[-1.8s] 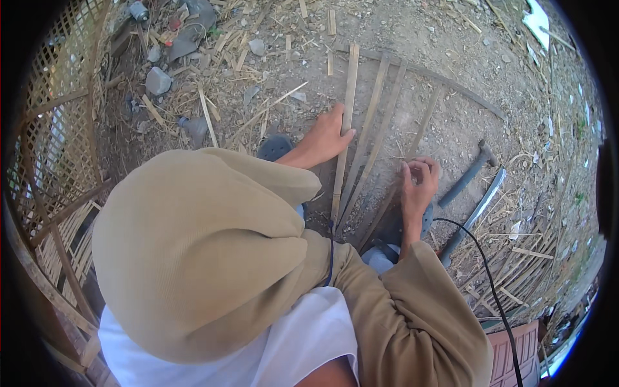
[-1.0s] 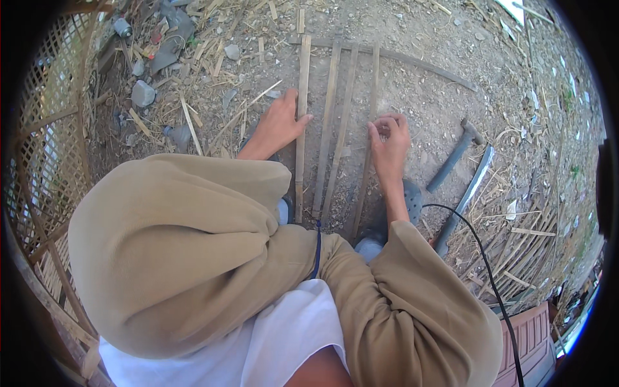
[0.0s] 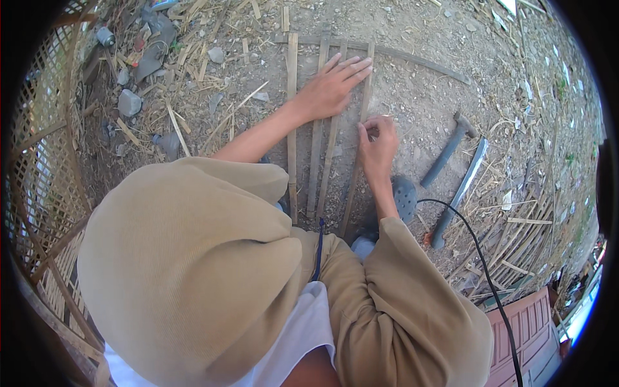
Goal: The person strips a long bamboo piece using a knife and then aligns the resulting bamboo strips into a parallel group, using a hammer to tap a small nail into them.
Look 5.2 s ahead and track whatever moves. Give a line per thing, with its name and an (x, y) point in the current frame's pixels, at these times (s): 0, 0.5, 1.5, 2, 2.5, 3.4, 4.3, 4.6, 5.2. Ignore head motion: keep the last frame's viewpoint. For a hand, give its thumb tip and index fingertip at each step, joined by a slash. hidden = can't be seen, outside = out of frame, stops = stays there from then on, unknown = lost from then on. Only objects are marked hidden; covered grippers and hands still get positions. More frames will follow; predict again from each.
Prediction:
small metal nail: hidden hidden hidden hidden hidden (377, 58) (375, 45) stops
left hand: (348, 91)/(370, 68) (346, 89)/(370, 68) (356, 115)/(374, 70) (341, 115)/(370, 68) (343, 114)/(371, 68) (343, 75)/(361, 57) (355, 41)/(362, 38) (354, 40)/(361, 36) (372, 45)/(376, 40)
right hand: (362, 126)/(367, 127) (361, 126)/(366, 126) (435, 178)/(435, 182) (421, 178)/(421, 180) (411, 173)/(411, 175) (380, 59)/(379, 54) (379, 46)/(382, 38) (379, 45)/(384, 37) (378, 48)/(391, 32)

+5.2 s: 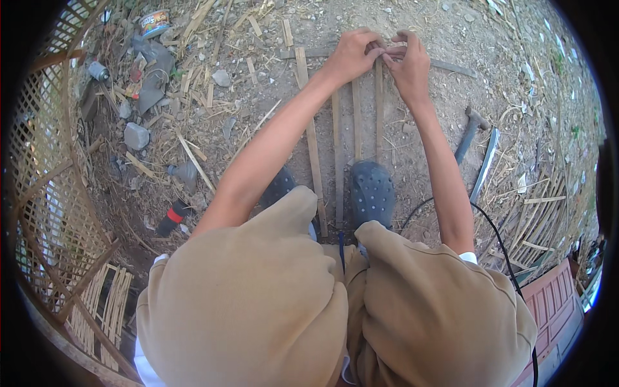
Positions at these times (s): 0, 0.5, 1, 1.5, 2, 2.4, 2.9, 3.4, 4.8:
hammer with dark handle: (466, 139) (466, 139) (466, 145) (440, 118) (407, 87) (402, 85) (402, 81) (401, 83) (404, 89)
right hand: (386, 53)/(397, 35) (421, 86)/(432, 77) (451, 161)/(460, 164) (427, 135)/(428, 146) (403, 107)/(400, 123) (399, 104)/(404, 118) (404, 101)/(403, 116) (403, 104)/(404, 112) (405, 109)/(397, 122)

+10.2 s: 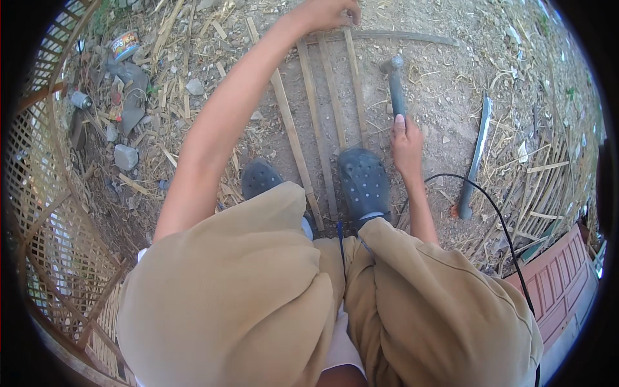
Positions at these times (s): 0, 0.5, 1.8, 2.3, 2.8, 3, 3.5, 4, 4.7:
hammer with dark handle: (397, 96) (397, 100) (399, 97) (396, 91) (387, 63) (385, 64) (383, 62) (378, 61) (388, 62)
left hand: (351, 19)/(356, 19) (350, 20)/(352, 17) (353, 34)/(357, 28) (354, 37)/(346, 24) (358, 37)/(349, 24) (354, 35)/(346, 24) stops
right hand: (401, 116)/(399, 130) (401, 119)/(397, 132) (403, 117)/(398, 133) (399, 112)/(392, 130) (391, 85)/(386, 104) (388, 85)/(385, 102) (386, 83)/(385, 100) (382, 83)/(383, 97) (393, 82)/(392, 101)

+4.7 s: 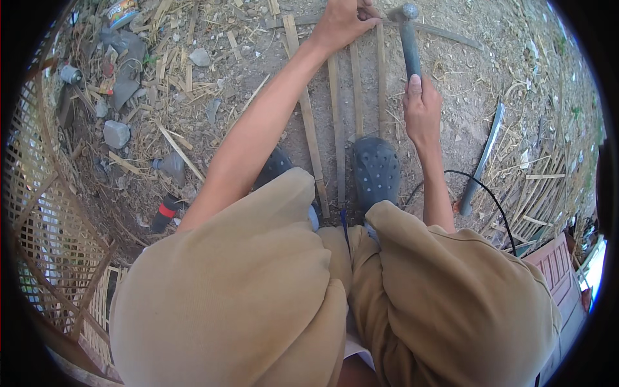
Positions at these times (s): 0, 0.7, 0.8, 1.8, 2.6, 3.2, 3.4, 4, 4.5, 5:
hammer with dark handle: (410, 51) (404, 51) (405, 49) (417, 48) (414, 52) (406, 98) (392, 98) (385, 97) (386, 104) (387, 106)
left hand: (376, 17)/(365, 3) (378, 20)/(367, 2) (375, 20)/(365, 1) (369, 19)/outside (368, 19)/(368, 1) (355, 20)/(357, 14) (354, 14)/(353, 9) (344, 32)/(350, 24) (369, 17)/outside (371, 19)/(362, 3)
right hand: (415, 73)/(409, 90) (413, 72)/(406, 88) (411, 72)/(404, 87) (419, 70)/(412, 88) (419, 74)/(409, 94) (405, 121)/(400, 134) (394, 121)/(393, 129) (388, 120)/(388, 126) (388, 125)/(388, 130) (389, 124)/(385, 131)

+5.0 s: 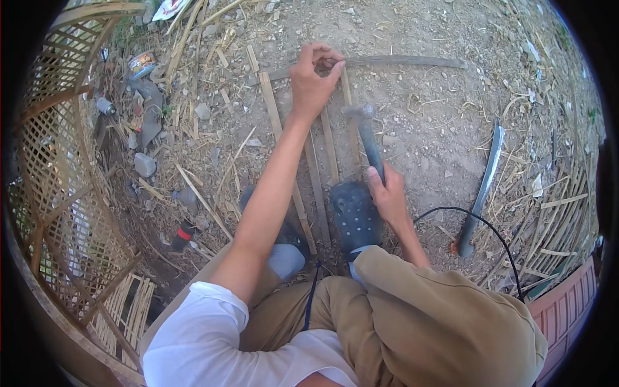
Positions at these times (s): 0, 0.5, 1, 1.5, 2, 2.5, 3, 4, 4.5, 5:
hammer with dark handle: (370, 148) (370, 148) (384, 108) (386, 90) (390, 84) (384, 86) (382, 88) (376, 92) stops
right hand: (369, 168)/(371, 174) (370, 168)/(372, 175) (383, 136)/(383, 144) (386, 115)/(390, 123) (391, 109)/(394, 125) (388, 111)/(393, 125) (387, 112)/(391, 125) stops

